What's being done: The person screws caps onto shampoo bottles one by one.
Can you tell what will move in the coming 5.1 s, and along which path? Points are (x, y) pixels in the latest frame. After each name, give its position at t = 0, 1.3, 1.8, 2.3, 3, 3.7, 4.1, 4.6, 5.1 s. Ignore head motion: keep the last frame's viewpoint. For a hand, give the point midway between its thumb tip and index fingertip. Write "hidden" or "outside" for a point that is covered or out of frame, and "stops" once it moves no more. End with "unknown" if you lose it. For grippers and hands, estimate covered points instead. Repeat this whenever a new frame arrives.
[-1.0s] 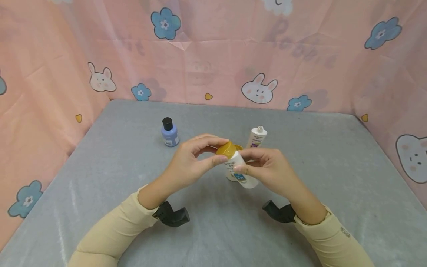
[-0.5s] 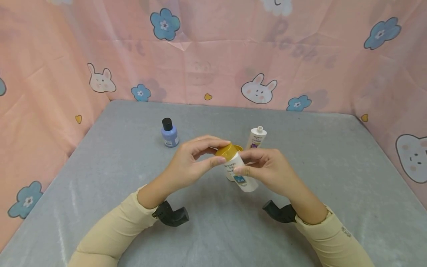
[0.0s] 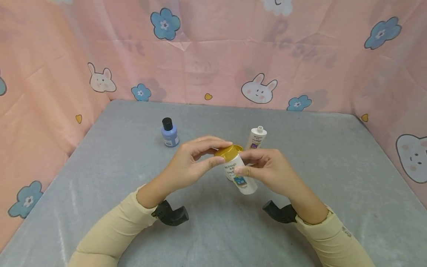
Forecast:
white shampoo bottle with blue label: (240, 175) (236, 170) (235, 167) (223, 144) (210, 134) (208, 138) stops
gold bottle cap: (228, 154) (227, 148) (228, 146) (220, 125) (209, 116) (209, 124) stops
left hand: (234, 154) (231, 150) (232, 148) (224, 127) (214, 118) (214, 125) (215, 125) (219, 112) (240, 129)
right hand: (239, 165) (237, 160) (238, 157) (244, 146) (251, 141) (258, 137) (261, 134) (269, 127) (275, 123)

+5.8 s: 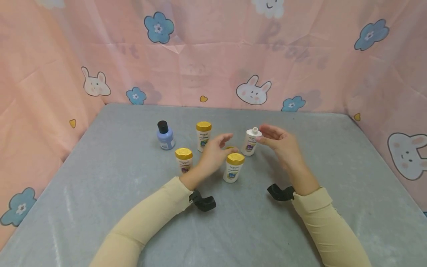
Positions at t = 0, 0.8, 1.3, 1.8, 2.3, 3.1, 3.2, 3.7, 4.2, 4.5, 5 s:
white shampoo bottle with purple label: (251, 142) (251, 142) (251, 142) (250, 142) (253, 141) (255, 138) (256, 138) (258, 140) (257, 154) (256, 157) (255, 158)
gold bottle cap: (230, 149) (231, 150) (232, 151) (231, 149) (231, 138) (229, 126) (229, 125) (227, 121) (235, 132) (238, 137) (238, 141)
left hand: (241, 141) (239, 149) (239, 150) (239, 149) (240, 137) (237, 125) (235, 123) (234, 120) (240, 129) (242, 134) (242, 139)
right hand: (264, 131) (258, 138) (258, 137) (257, 138) (259, 136) (260, 131) (260, 132) (260, 132) (254, 146) (252, 150) (250, 152)

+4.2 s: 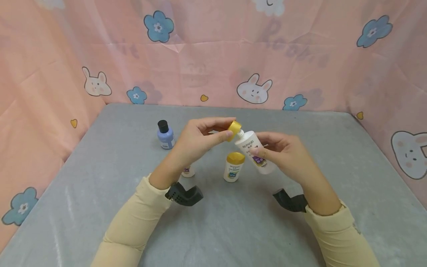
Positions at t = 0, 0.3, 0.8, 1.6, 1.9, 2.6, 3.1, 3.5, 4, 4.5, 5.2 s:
white shampoo bottle with purple label: (256, 153) (254, 156) (253, 158) (253, 155) (253, 157) (255, 157) (255, 158) (254, 160) (253, 162) (255, 156) (255, 156)
gold bottle cap: (234, 131) (236, 136) (236, 140) (236, 138) (235, 139) (236, 139) (238, 139) (238, 139) (236, 143) (237, 137) (237, 138)
left hand: (240, 128) (241, 133) (242, 138) (237, 133) (243, 139) (241, 135) (243, 140) (243, 137) (242, 141) (241, 134) (244, 134)
right hand: (254, 145) (252, 150) (250, 152) (250, 149) (250, 150) (251, 151) (251, 152) (250, 152) (249, 153) (250, 147) (251, 149)

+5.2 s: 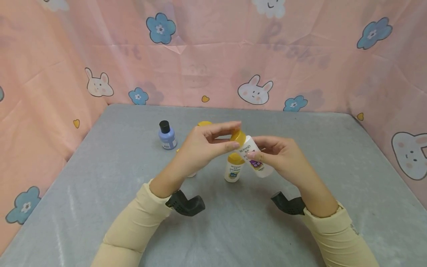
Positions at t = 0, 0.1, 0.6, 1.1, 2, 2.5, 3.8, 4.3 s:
white shampoo bottle with purple label: (256, 156) (256, 156) (255, 158) (254, 158) (254, 161) (255, 166) (255, 153) (255, 158)

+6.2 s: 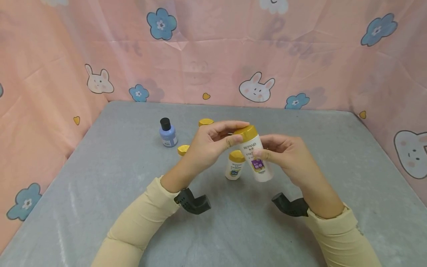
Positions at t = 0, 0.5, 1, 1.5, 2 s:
white shampoo bottle with purple label: (257, 159) (259, 155) (259, 141) (256, 136) (253, 139)
gold bottle cap: (246, 133) (248, 130) (254, 118) (257, 118) (255, 123)
left hand: (250, 132) (252, 129) (256, 124) (259, 124) (256, 126)
right hand: (257, 146) (260, 142) (262, 127) (263, 125) (262, 129)

